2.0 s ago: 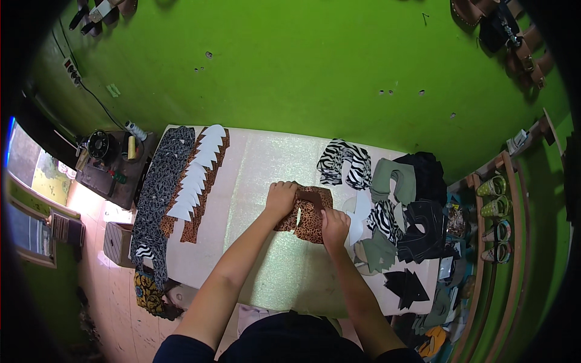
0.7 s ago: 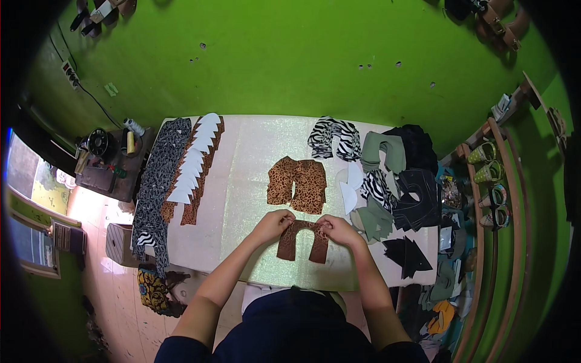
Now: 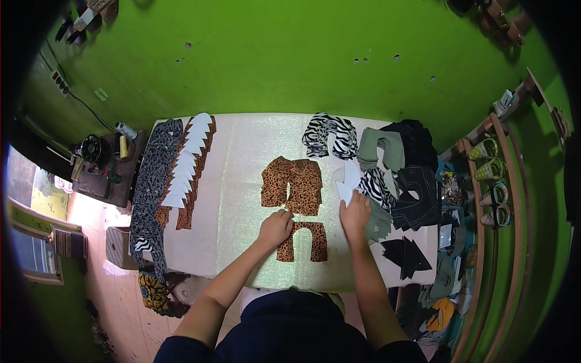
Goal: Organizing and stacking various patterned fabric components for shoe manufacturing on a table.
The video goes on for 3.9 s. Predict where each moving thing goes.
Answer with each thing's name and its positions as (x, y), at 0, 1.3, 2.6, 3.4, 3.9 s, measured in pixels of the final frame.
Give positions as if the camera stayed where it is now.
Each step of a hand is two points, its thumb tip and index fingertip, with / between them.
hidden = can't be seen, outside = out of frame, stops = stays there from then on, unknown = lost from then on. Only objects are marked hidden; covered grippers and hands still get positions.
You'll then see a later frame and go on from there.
white half-moon fabric piece: (346, 191) (304, 221) (302, 227) stops
left hand: (291, 221)/(290, 217) (289, 224)/(290, 226) (289, 233)/(281, 235) (288, 237)/(281, 232) (286, 235)/(277, 212)
right hand: (343, 201)/(353, 192) (313, 226)/(315, 219) (314, 231)/(318, 222) (304, 246)/(307, 234) (320, 246)/(323, 234)

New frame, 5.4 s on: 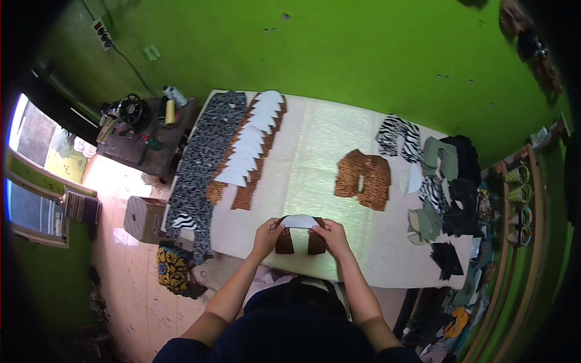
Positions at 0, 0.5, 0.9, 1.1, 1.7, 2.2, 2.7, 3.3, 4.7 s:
leopard-print U-shaped fabric piece: (316, 240) (241, 207) stops
white half-moon fabric piece: (299, 221) (232, 191) (232, 186) stops
leopard-print U-shaped fabric piece: hidden hidden hidden hidden hidden (368, 179) (368, 183) (368, 183) (373, 223)
left hand: (283, 226)/(283, 223) (220, 194)/(220, 192) (225, 191)/(223, 181) (235, 201)/(235, 184) (257, 206)/(258, 194) (344, 186)/(345, 176) (358, 176)/(357, 162) (359, 171)/(359, 159) (348, 210)/(343, 209)
right hand: (314, 227)/(312, 223) (250, 198)/(254, 197) (255, 195)/(262, 189) (236, 199)/(242, 184) (264, 209)/(264, 195) (378, 186)/(384, 179) (379, 179)/(383, 177) (380, 179)/(383, 175) (374, 213)/(374, 210)

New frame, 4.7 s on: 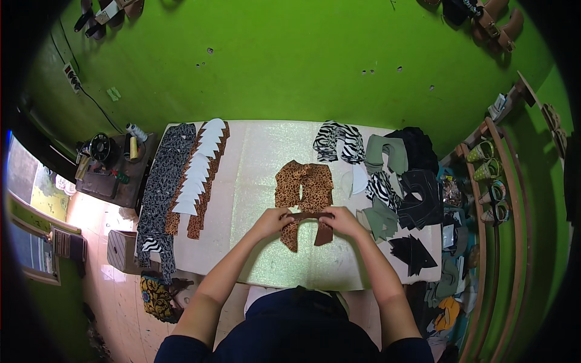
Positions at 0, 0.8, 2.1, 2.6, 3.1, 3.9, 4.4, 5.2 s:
leopard-print U-shaped fabric piece: (323, 229) (318, 240) (319, 243) (319, 243) (319, 243) (319, 243) (317, 246) (322, 239)
white half-moon fabric piece: (360, 178) (358, 173) (335, 194) (329, 196) (320, 225) (306, 221) stops
white half-moon fabric piece: hidden hidden (337, 199) (361, 191) (365, 193) stops
left hand: (293, 219)/(290, 219) (308, 215)/(309, 212) (337, 210)/(336, 200) (324, 205)/(327, 206) (312, 223)/(323, 220) (295, 226)/(292, 231) (292, 230)/(287, 235) (292, 232)/(283, 238)
right hand: (321, 219)/(321, 216) (351, 184)/(362, 174) (334, 205)/(337, 199) (358, 197)/(363, 189) (334, 212)/(329, 205) (315, 227)/(318, 225) (313, 230)/(319, 229) (297, 250)/(308, 230)

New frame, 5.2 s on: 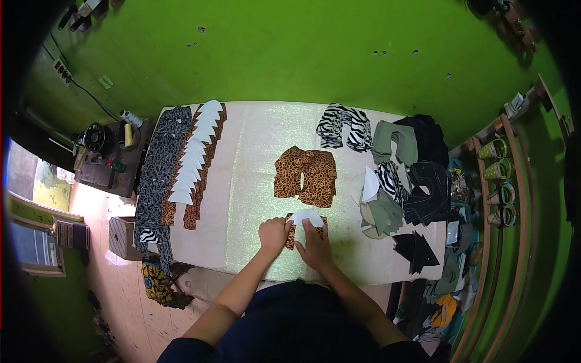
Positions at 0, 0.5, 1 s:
left hand: (291, 222)/(281, 228) (289, 223)/(280, 228) (290, 220)/(289, 213)
right hand: (296, 242)/(307, 221) (320, 228)/(327, 216) (315, 223)/(321, 219)

